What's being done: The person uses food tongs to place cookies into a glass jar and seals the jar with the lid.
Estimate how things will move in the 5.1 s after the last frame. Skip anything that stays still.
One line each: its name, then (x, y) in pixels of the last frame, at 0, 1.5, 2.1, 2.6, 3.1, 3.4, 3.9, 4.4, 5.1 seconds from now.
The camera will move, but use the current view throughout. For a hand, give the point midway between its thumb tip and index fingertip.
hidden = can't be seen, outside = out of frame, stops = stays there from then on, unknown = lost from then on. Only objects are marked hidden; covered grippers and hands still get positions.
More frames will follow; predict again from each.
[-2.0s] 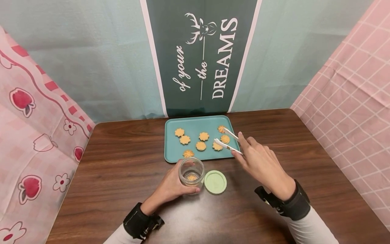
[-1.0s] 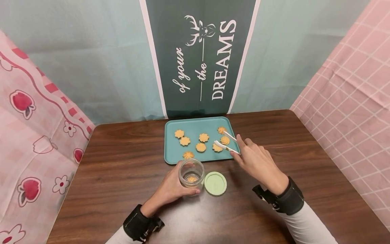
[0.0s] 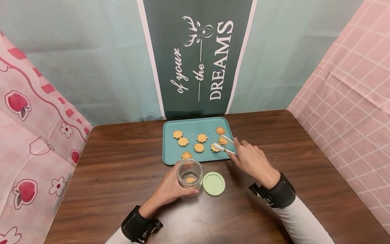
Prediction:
flat flower-shaped cookie: (216, 147) (216, 147) (216, 147) (217, 147) (216, 147) (217, 146) (218, 143) (219, 140) (218, 138)
right hand: (237, 147) (234, 151) (233, 151) (232, 155) (232, 156) (233, 155) (234, 152) (235, 148) (236, 146)

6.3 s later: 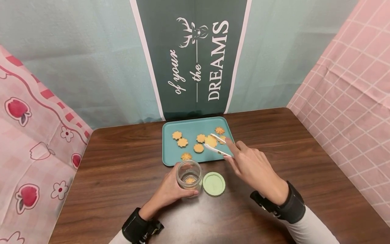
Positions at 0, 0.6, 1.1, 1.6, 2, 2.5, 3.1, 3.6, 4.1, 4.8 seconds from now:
white food tongs: (219, 145) (215, 150) (208, 162) (205, 167) (204, 168) (206, 165) (212, 149) (212, 148) (202, 151) (193, 155)
flat flower-shaped cookie: (211, 142) (206, 146) (197, 158) (194, 164) (193, 166) (191, 179) stops
right hand: (230, 149) (226, 155) (217, 164) (215, 170) (214, 171) (216, 168) (224, 153) (221, 151) (211, 153) (203, 156)

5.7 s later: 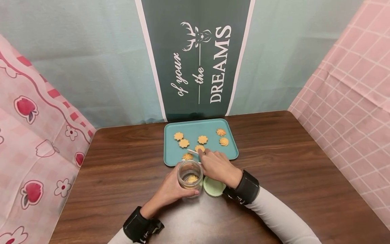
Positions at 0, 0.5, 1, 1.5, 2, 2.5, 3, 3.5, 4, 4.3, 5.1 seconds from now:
white food tongs: (194, 157) (193, 157) (193, 157) (193, 155) (196, 149) (200, 145) (201, 147) (200, 152) (201, 160) (200, 165) (208, 157)
ridged star cookie: (188, 157) (187, 157) (187, 157) (188, 155) (190, 148) (193, 144) (193, 145) (191, 150) (191, 157) (194, 177) (192, 178)
right hand: (203, 158) (202, 158) (203, 160) (204, 158) (206, 152) (210, 149) (211, 150) (211, 155) (212, 163) (213, 169) (219, 160)

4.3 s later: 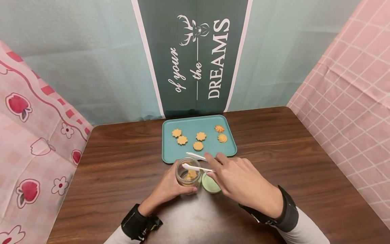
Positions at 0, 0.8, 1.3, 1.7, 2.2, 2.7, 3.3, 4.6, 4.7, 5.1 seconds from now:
white food tongs: (198, 163) (206, 155) (214, 144) (218, 140) (226, 136) (228, 137) (228, 139) stops
right hand: (211, 166) (217, 158) (226, 148) (230, 143) (236, 138) (238, 141) (237, 144) (236, 146) stops

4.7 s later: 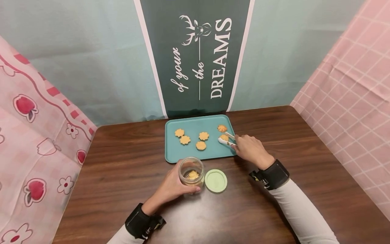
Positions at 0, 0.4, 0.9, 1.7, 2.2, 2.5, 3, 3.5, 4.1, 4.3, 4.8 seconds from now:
white food tongs: (229, 140) (229, 140) (229, 139) (229, 137) (228, 136) (228, 136) (227, 135) (226, 136) (221, 139) (219, 142) (213, 150)
round swirl cookie: (225, 138) (224, 138) (224, 137) (223, 135) (223, 134) (222, 134) (220, 133) (220, 133) (213, 137) (211, 140) (203, 147)
right hand: (239, 146) (240, 147) (239, 145) (240, 144) (240, 142) (239, 141) (238, 140) (238, 139) (232, 143) (231, 146) (225, 154)

